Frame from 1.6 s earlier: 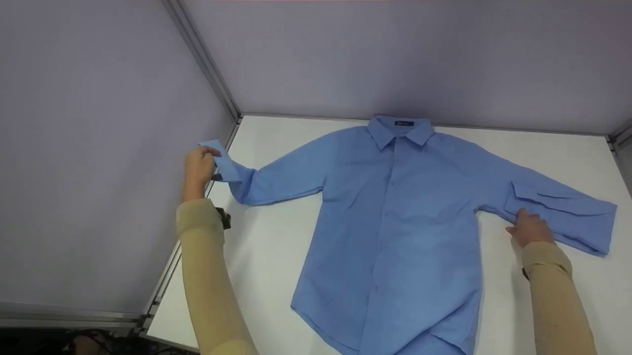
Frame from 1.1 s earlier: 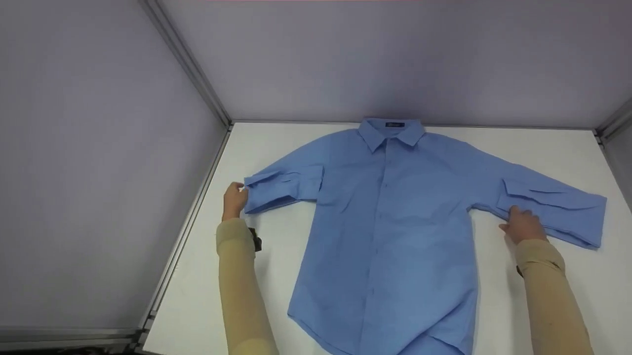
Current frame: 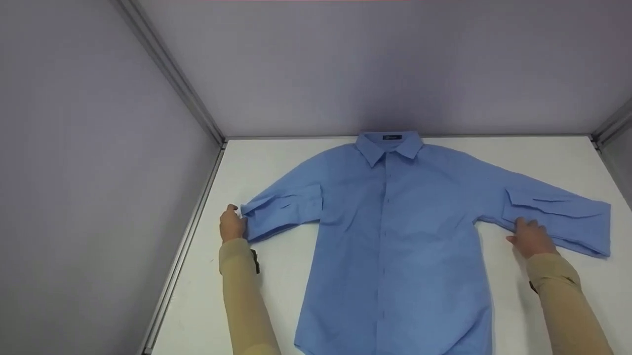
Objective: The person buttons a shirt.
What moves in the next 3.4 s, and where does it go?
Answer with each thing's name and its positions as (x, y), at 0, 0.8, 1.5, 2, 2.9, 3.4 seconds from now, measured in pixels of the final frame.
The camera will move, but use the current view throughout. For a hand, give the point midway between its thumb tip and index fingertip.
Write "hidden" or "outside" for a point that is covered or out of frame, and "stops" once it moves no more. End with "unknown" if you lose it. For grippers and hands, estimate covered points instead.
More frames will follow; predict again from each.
left hand: (238, 214) (240, 193) (240, 194) (242, 193) (273, 189) (258, 206)

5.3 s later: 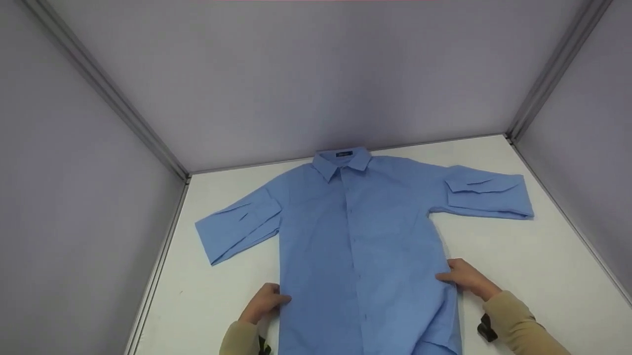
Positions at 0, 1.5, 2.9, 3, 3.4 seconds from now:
left hand: (287, 299) (287, 350) (327, 230) (329, 226) (334, 217)

